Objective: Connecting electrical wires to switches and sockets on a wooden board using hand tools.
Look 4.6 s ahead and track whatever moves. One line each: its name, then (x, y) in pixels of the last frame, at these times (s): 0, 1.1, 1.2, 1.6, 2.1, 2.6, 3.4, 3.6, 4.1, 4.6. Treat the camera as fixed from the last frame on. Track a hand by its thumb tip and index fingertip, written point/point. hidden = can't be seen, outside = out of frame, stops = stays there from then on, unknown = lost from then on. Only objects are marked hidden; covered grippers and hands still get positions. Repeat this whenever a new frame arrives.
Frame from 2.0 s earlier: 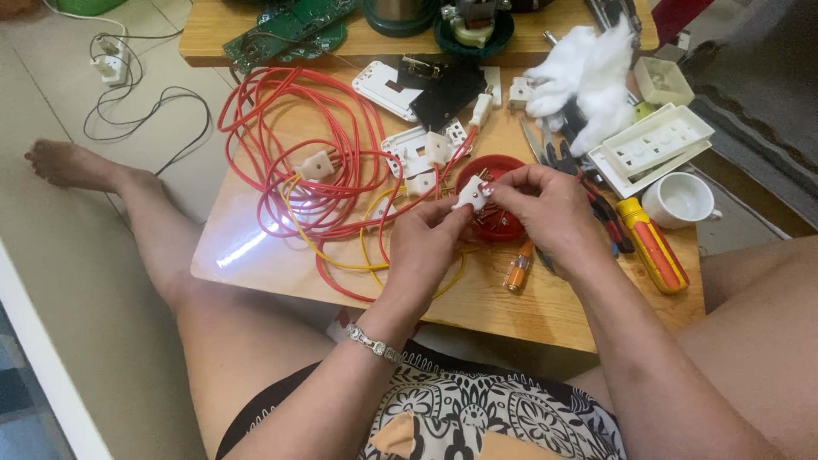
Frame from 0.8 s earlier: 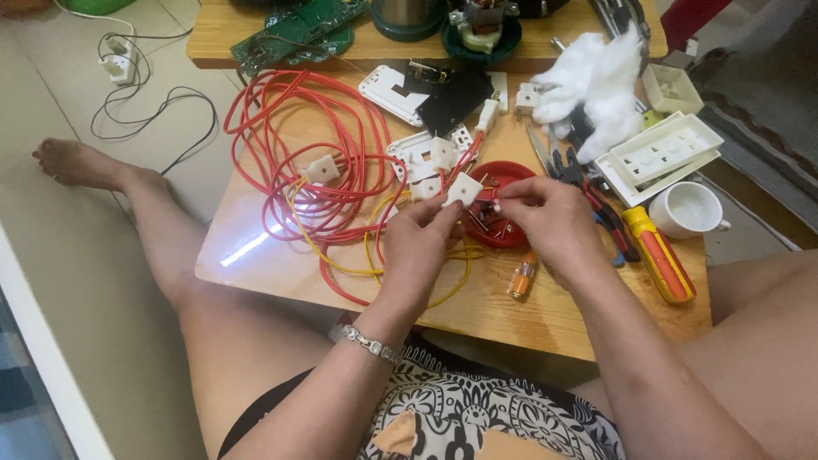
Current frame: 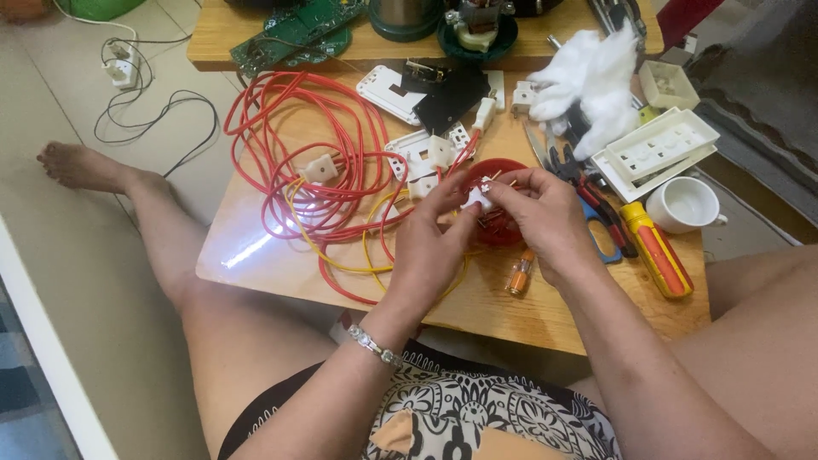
white two-pin plug: (477, 199) (449, 195) (449, 197) (416, 175) (367, 153) (379, 164) (385, 168) (388, 172) (410, 172) (475, 194)
left hand: (477, 212)/(467, 174) (447, 212)/(438, 200) (447, 213)/(438, 202) (418, 188)/(410, 177) (373, 166)/(364, 156) (383, 181)/(373, 169) (389, 188)/(381, 175) (392, 188)/(385, 176) (414, 190)/(402, 169) (462, 203)/(468, 191)
right hand: (483, 189)/(495, 185) (507, 196)/(503, 180) (506, 195)/(502, 181) (456, 223)/(459, 200) (467, 206)/(467, 197) (421, 221)/(422, 218) (418, 219)/(425, 219) (419, 222)/(422, 221) (448, 196)/(449, 195) (484, 178)/(483, 171)

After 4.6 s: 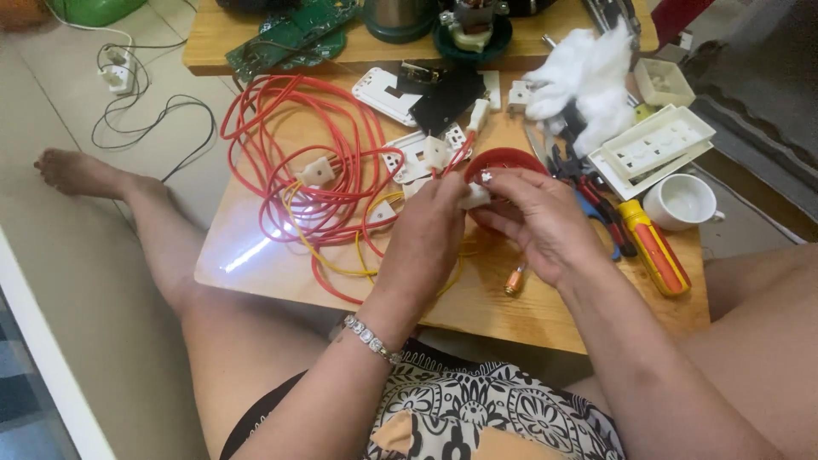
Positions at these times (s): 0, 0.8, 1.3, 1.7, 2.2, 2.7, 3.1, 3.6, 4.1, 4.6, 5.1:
white two-pin plug: (476, 195) (471, 192) (472, 192) (470, 192) (475, 197) (469, 191) (448, 191) stops
left hand: (463, 204)/(468, 192) (476, 208)/(464, 190) (473, 209)/(459, 190) (472, 210)/(460, 191) (470, 210)/(463, 178) (462, 208)/(467, 186) (443, 205)/(437, 196) (444, 202)/(439, 194) stops
right hand: (485, 180)/(484, 172) (483, 195)/(481, 179) (490, 190)/(491, 179) (484, 195)/(488, 183) (486, 188)/(488, 188) (512, 173)/(502, 192) (520, 182)/(512, 171) (522, 175)/(514, 170) (516, 183)/(511, 176) (513, 188)/(507, 182) (499, 183)/(494, 178)

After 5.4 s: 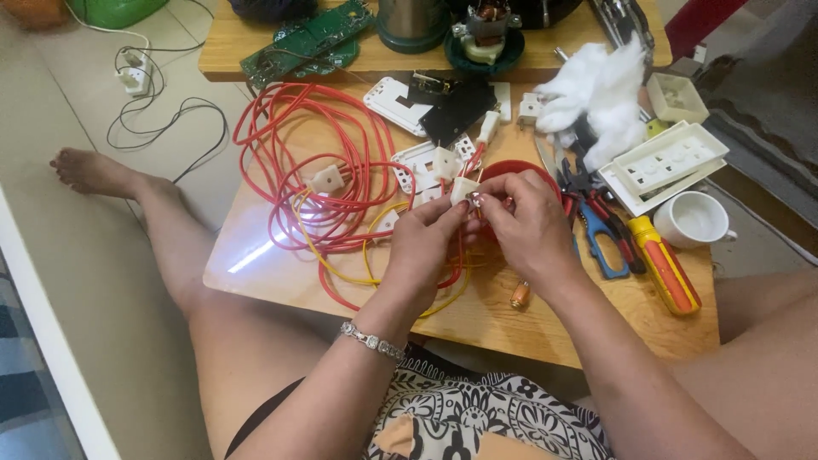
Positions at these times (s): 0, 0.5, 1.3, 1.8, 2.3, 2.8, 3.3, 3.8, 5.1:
white two-pin plug: (464, 192) (463, 192) (448, 195) (451, 200) (443, 194) (447, 194) (450, 196) (453, 199) (457, 202)
small orange screwdriver: (521, 294) (521, 294) (521, 294) (521, 294) (521, 294) (565, 257) (510, 213) (498, 231) (503, 231)
left hand: (462, 204)/(458, 200) (458, 201)/(455, 199) (449, 207)/(437, 200) (450, 214)/(441, 201) (442, 207)/(433, 200) (448, 205)/(438, 197) (447, 209)/(439, 198) (450, 214)/(442, 200) (454, 220)/(449, 198)
right hand: (479, 204)/(479, 196) (494, 196)/(491, 189) (539, 206)/(540, 199) (570, 215)/(568, 210) (578, 224)/(576, 220) (545, 272)/(557, 285) (522, 233)/(503, 204) (505, 234)/(495, 227) (506, 240)/(509, 234)

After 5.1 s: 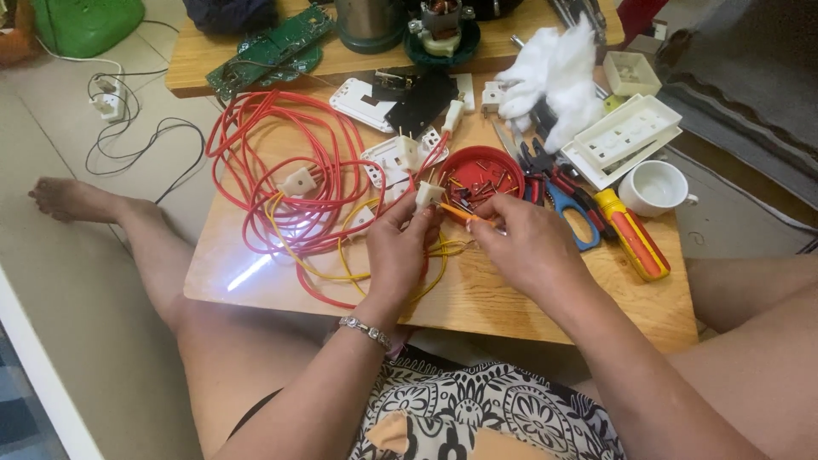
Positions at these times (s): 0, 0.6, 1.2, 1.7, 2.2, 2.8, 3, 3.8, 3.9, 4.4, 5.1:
small orange screwdriver: (465, 216) (463, 216) (466, 219) (469, 220) (468, 219) (471, 220) (482, 225) (479, 226) (480, 225) (467, 224) (477, 232)
right hand: (476, 227)/(481, 221) (478, 227)/(482, 240) (486, 229)/(485, 243) (495, 229)/(489, 240) (491, 231)/(488, 243) (492, 232)/(487, 246) (483, 243)/(489, 224) (483, 243)/(472, 218) (483, 237)/(471, 218) (484, 238)/(473, 228) (479, 247)/(462, 221)

